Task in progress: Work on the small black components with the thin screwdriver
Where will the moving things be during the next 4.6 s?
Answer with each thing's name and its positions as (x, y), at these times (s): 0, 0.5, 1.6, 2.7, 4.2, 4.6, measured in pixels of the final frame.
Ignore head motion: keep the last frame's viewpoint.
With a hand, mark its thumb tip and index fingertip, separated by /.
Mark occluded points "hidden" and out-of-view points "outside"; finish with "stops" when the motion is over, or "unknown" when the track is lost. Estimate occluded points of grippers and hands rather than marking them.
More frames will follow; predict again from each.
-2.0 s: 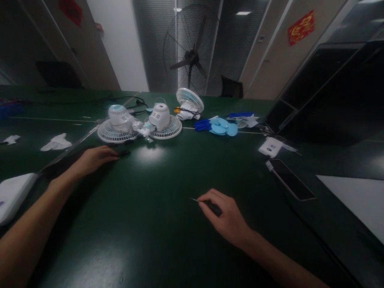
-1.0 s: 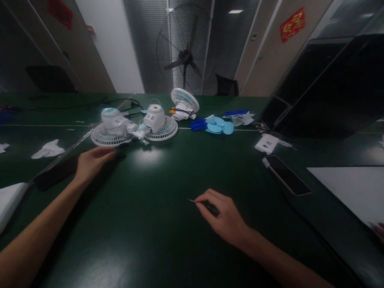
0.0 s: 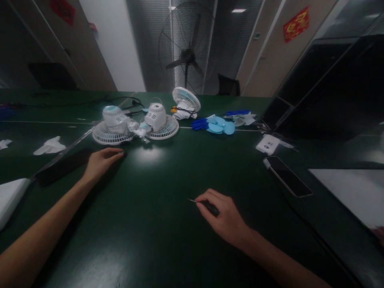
small black component: (122, 154) (123, 155) (183, 206) (184, 206) (118, 151) (118, 151)
left hand: (125, 155)/(121, 151) (123, 155)/(122, 153) (182, 212)/(190, 201) (179, 217)/(190, 196) (111, 155)/(108, 153) (115, 152)/(113, 146)
right hand: (200, 204)/(196, 205) (200, 205)/(196, 206) (203, 213)/(199, 215) (203, 201)/(198, 201) stops

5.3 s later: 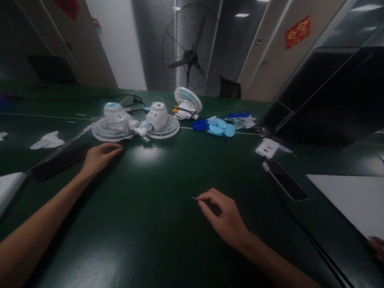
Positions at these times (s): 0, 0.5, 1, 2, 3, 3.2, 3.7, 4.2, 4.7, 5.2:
thin black-handled screwdriver: (210, 205) (209, 205) (210, 206) (210, 206) (206, 212) (205, 213) (201, 212) (208, 206) stops
small black component: (119, 151) (119, 151) (119, 150) (119, 151) (179, 199) (180, 202) (183, 207) (182, 200) (115, 147) (114, 147)
left hand: (123, 151)/(119, 147) (120, 151)/(117, 147) (117, 150)/(115, 147) (118, 152)/(116, 150) (177, 205)/(186, 193) (178, 207)/(187, 195) (183, 216)/(192, 201) (181, 206)/(187, 199) (116, 149)/(115, 147) (113, 150)/(113, 144)
right hand: (203, 203)/(198, 203) (202, 203)/(198, 204) (202, 203)/(198, 204) (202, 203)/(197, 205) (199, 211)/(195, 210) (199, 211)/(194, 211) (194, 211)/(189, 210) (201, 203)/(196, 204) stops

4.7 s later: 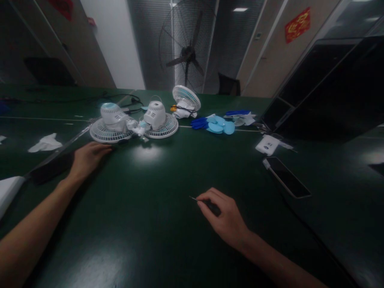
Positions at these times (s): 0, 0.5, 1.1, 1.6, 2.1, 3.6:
thin black-handled screwdriver: (209, 206) (209, 206) (209, 206) (208, 206) (209, 206) (204, 214)
small black component: (113, 148) (112, 148) (112, 148) (112, 148) (112, 148) (183, 208)
left hand: (114, 150)/(113, 148) (111, 151)/(112, 145) (113, 149)/(115, 143) (110, 149)/(111, 143) (110, 149)/(108, 145) (184, 219)/(191, 207)
right hand: (202, 203)/(197, 204) (202, 203)/(197, 204) (201, 203)/(197, 204) (201, 204)/(196, 205) (200, 204)/(196, 205) (196, 213)/(190, 213)

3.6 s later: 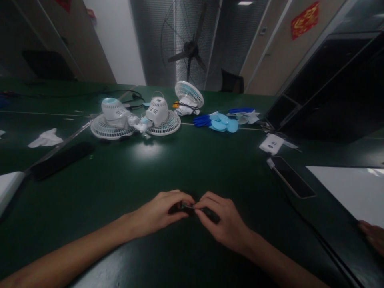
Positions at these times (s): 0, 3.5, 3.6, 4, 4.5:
thin black-handled screwdriver: (208, 213) hidden (228, 184) (211, 206) (208, 205)
small black component: (186, 207) (141, 157) (152, 162) (184, 198) (186, 202)
left hand: (187, 218)/(194, 206) (140, 156)/(141, 154) (151, 165)/(153, 160) (180, 204)/(192, 188) (183, 208)/(194, 190)

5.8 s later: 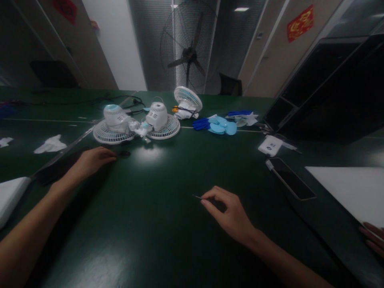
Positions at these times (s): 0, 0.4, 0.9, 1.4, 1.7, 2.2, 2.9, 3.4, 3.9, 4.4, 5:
thin black-handled screwdriver: (215, 203) (214, 203) (214, 203) (213, 203) (213, 204) (213, 204) (211, 209) (207, 212) (210, 207) stops
small black component: (125, 154) (125, 154) (125, 154) (126, 155) (127, 155) (127, 156) (181, 202) (181, 205) (181, 199) (116, 148) (117, 150)
left hand: (119, 160)/(115, 156) (121, 155)/(117, 151) (124, 154)/(123, 151) (127, 155)/(126, 152) (126, 155)/(123, 155) (127, 155)/(124, 154) (182, 208)/(184, 205) (183, 212)/(186, 207) (176, 202)/(184, 199) (113, 153)/(115, 149) (119, 151)/(118, 149)
right hand: (204, 201)/(202, 203) (204, 201)/(202, 203) (204, 202)/(202, 203) (203, 202)/(202, 203) (203, 202)/(202, 204) (203, 202)/(201, 204) (202, 208)/(199, 210) (197, 212)/(195, 212) (200, 205)/(198, 207) stops

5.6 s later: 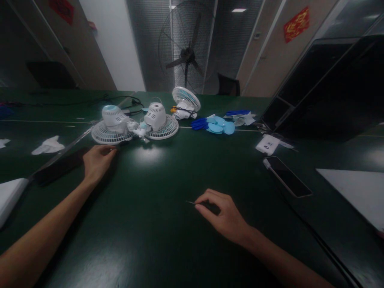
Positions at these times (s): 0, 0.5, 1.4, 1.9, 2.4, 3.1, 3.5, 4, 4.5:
small black component: (116, 150) (114, 150) (117, 152) (124, 155) (128, 154) (156, 172) (180, 198) (180, 204) (183, 204)
left hand: (117, 151)/(115, 148) (115, 148)/(112, 145) (117, 151)/(115, 150) (126, 155)/(122, 153) (126, 158)/(130, 153) (151, 177)/(157, 174) (177, 205)/(181, 205) (179, 211)/(184, 204) (178, 211)/(187, 207)

